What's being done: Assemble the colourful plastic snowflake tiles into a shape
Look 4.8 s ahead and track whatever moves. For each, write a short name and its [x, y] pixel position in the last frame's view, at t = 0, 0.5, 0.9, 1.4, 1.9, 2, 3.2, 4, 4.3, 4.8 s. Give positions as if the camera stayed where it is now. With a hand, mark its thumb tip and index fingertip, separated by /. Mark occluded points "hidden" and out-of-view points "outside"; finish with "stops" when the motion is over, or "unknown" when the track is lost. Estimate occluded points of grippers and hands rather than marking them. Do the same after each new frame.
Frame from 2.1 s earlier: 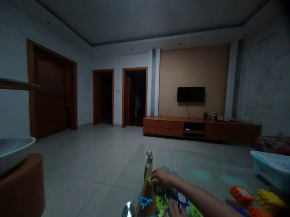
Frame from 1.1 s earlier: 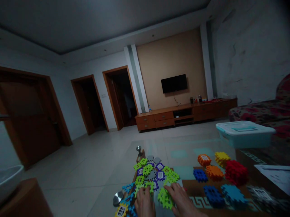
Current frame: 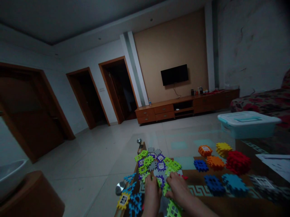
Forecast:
lime green window tile: [174, 210] [174, 210] [174, 210] [178, 206] [180, 204] [179, 204] [178, 199] [178, 199] [178, 199] [182, 197]
lime green square tile: hidden hidden hidden [151, 178] [151, 178] [151, 178] [152, 177] [156, 178] [169, 183] hidden
left hand: [155, 191]/[158, 182] [150, 180]/[153, 177] [152, 180]/[153, 180] [178, 213]/[169, 191] outside/[166, 186] outside/[166, 185] [151, 184]/[151, 171] [155, 182]/[153, 171] [167, 191]/[165, 177] [181, 212]/[180, 191]
right hand: [169, 196]/[167, 186] [170, 192]/[167, 182] [170, 196]/[167, 182] [177, 178]/[176, 178] [182, 186]/[178, 182] [181, 190]/[177, 186] [171, 184]/[165, 167] [176, 208]/[168, 184] [181, 178]/[174, 171] [186, 192]/[176, 179]

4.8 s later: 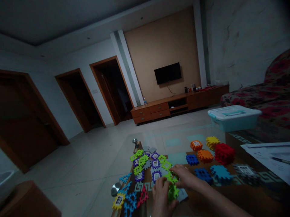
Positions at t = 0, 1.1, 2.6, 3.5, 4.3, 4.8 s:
lime green window tile: [174, 192] [171, 194] [165, 192] [169, 193] [169, 188] [169, 188]
purple window tile: [156, 176] [156, 175] [149, 176] hidden [150, 179] [150, 179]
left hand: [174, 207]/[173, 186] [157, 188]/[162, 178] [150, 193]/[154, 183] [153, 186]/[154, 178] [152, 183]/[152, 175] [140, 178]/[141, 174]
right hand: [179, 187]/[170, 175] [180, 204]/[167, 189] [169, 207]/[160, 188] [177, 206]/[161, 184] [169, 173]/[166, 164] [171, 169]/[168, 164]

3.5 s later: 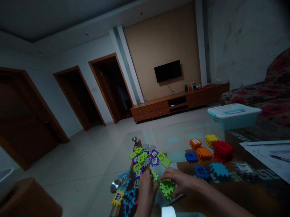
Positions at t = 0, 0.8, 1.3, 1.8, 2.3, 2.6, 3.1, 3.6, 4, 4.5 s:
lime green window tile: [167, 190] [168, 185] [168, 185] [168, 185] [168, 185] [168, 185] [168, 185] [168, 185] [168, 179] [170, 185]
lime green square tile: [166, 163] [165, 163] [166, 164] [164, 179] hidden hidden hidden hidden hidden hidden
lime green square tile: hidden [137, 168] [139, 166] [140, 172] [149, 170] [169, 179] hidden hidden hidden hidden
lime green square tile: [161, 156] [161, 156] [161, 156] [161, 156] [160, 157] [159, 158] [161, 160] [161, 161] [163, 162] [166, 165]
left hand: [152, 183]/[152, 175] [150, 180]/[151, 172] [139, 175]/[140, 171] [140, 176]/[139, 172] [150, 172]/[146, 168] [173, 191]/[167, 180] [137, 166]/[140, 155] [139, 163]/[141, 153] [165, 187]/[163, 167] [170, 198]/[164, 169]
right hand: [175, 202]/[159, 180] [167, 170]/[165, 161] [170, 166]/[167, 161] [166, 176]/[162, 176] [165, 163]/[160, 158] [160, 166]/[156, 156] [163, 169]/[161, 158] [161, 171]/[160, 161] [163, 169]/[161, 163] [165, 171]/[163, 161]

